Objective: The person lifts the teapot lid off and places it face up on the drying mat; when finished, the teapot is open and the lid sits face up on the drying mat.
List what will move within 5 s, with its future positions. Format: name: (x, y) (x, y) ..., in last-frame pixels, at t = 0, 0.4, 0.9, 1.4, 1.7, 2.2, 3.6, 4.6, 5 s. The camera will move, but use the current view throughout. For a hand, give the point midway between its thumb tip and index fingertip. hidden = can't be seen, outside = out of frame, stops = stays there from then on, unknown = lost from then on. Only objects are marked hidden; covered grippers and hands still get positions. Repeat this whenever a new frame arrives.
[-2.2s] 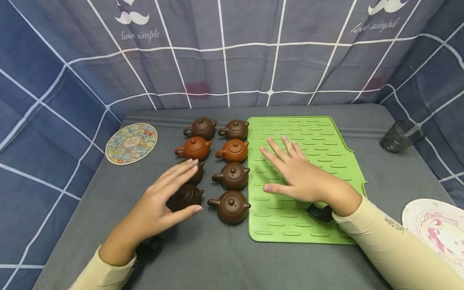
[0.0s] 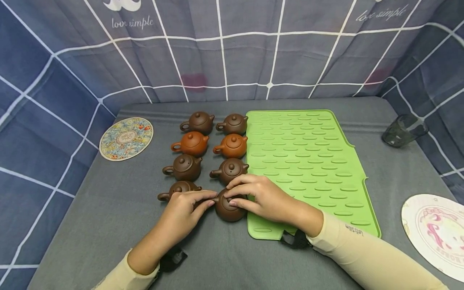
brown clay teapot lid: (230, 201) (232, 201) (240, 189) (279, 169) (308, 160) (341, 166) (344, 205) stops
left hand: (214, 200) (214, 201) (215, 201) (214, 201) (214, 200) (214, 201) (214, 201) (215, 200) (214, 188)
right hand: (226, 203) (226, 207) (240, 189) (282, 163) (313, 155) (337, 167) (338, 209) (326, 186) (288, 178)

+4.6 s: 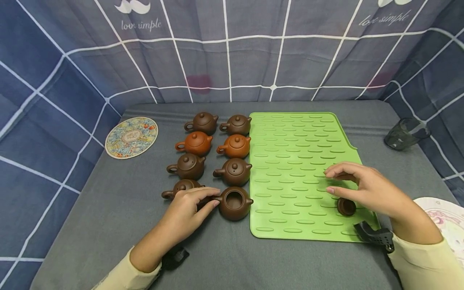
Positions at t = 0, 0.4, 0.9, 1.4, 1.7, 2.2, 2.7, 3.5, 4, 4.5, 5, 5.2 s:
dark brown clay teapot lid: (235, 168) (235, 168) (235, 168) (235, 168) (235, 168) (235, 168) (236, 168) (242, 159) (275, 156) (331, 158) (333, 173) (334, 176)
left hand: (218, 198) (217, 187) (220, 169) (218, 171) stops
right hand: (328, 186) (291, 178) (243, 168) (231, 165) (231, 165) (230, 166) (229, 168) (239, 154) (272, 156) (323, 158) (331, 173) (330, 176)

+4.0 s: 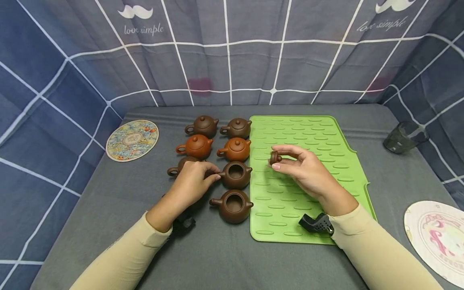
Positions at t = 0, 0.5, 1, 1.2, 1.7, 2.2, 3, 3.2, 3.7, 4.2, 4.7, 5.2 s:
dark brown clay teapot lid: (275, 159) (330, 161) (333, 175) (334, 179) stops
left hand: (219, 176) (219, 175) (219, 175) (219, 175) (219, 175) (219, 176) (223, 167) (226, 156) (223, 144) (220, 150) stops
right hand: (272, 158) (323, 160) (331, 175) (330, 179) (335, 173) (336, 171) (320, 159) (295, 155) (239, 143) (232, 135) (235, 137) (233, 140)

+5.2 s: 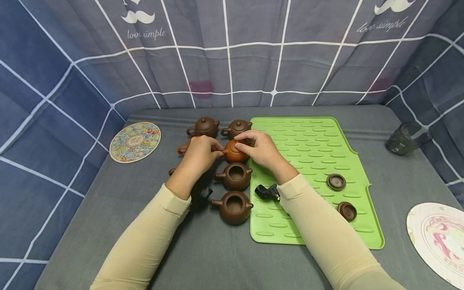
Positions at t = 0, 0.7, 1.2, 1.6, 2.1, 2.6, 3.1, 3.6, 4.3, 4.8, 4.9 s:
orange clay teapot lid: (237, 147) (237, 145) (240, 142) (252, 137) (304, 132) (327, 146) (325, 154) stops
left hand: (222, 152) (221, 152) (221, 152) (221, 152) (221, 152) (221, 151) (221, 152) (221, 152) (222, 148) (223, 127) (224, 126)
right hand: (233, 142) (235, 139) (239, 137) (251, 133) (305, 126) (324, 146) (322, 153) (325, 150) (324, 146) (317, 138) (307, 135)

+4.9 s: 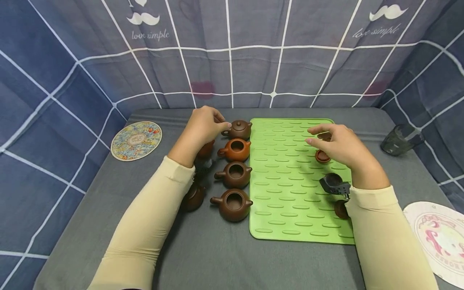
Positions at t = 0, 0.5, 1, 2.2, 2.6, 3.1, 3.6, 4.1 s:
dark brown clay teapot lid: (239, 126) (239, 126) (239, 126) (240, 125) (248, 125) (269, 124) (301, 119) (318, 128)
right hand: (305, 135) (254, 124) (235, 119) (235, 120) (245, 120) (268, 118) (299, 118) (314, 127)

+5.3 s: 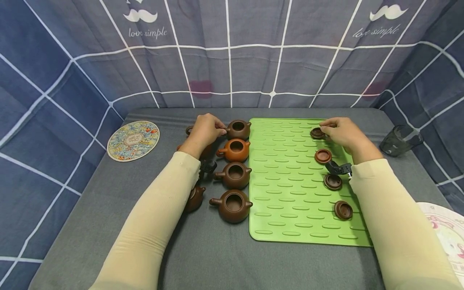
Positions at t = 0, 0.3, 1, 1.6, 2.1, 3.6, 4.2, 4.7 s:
left hand: (224, 129) (224, 129) (225, 128) (205, 120) (169, 164) (166, 198) stops
right hand: (321, 125) (323, 121) (301, 127) (259, 144) (213, 162) (179, 191) stops

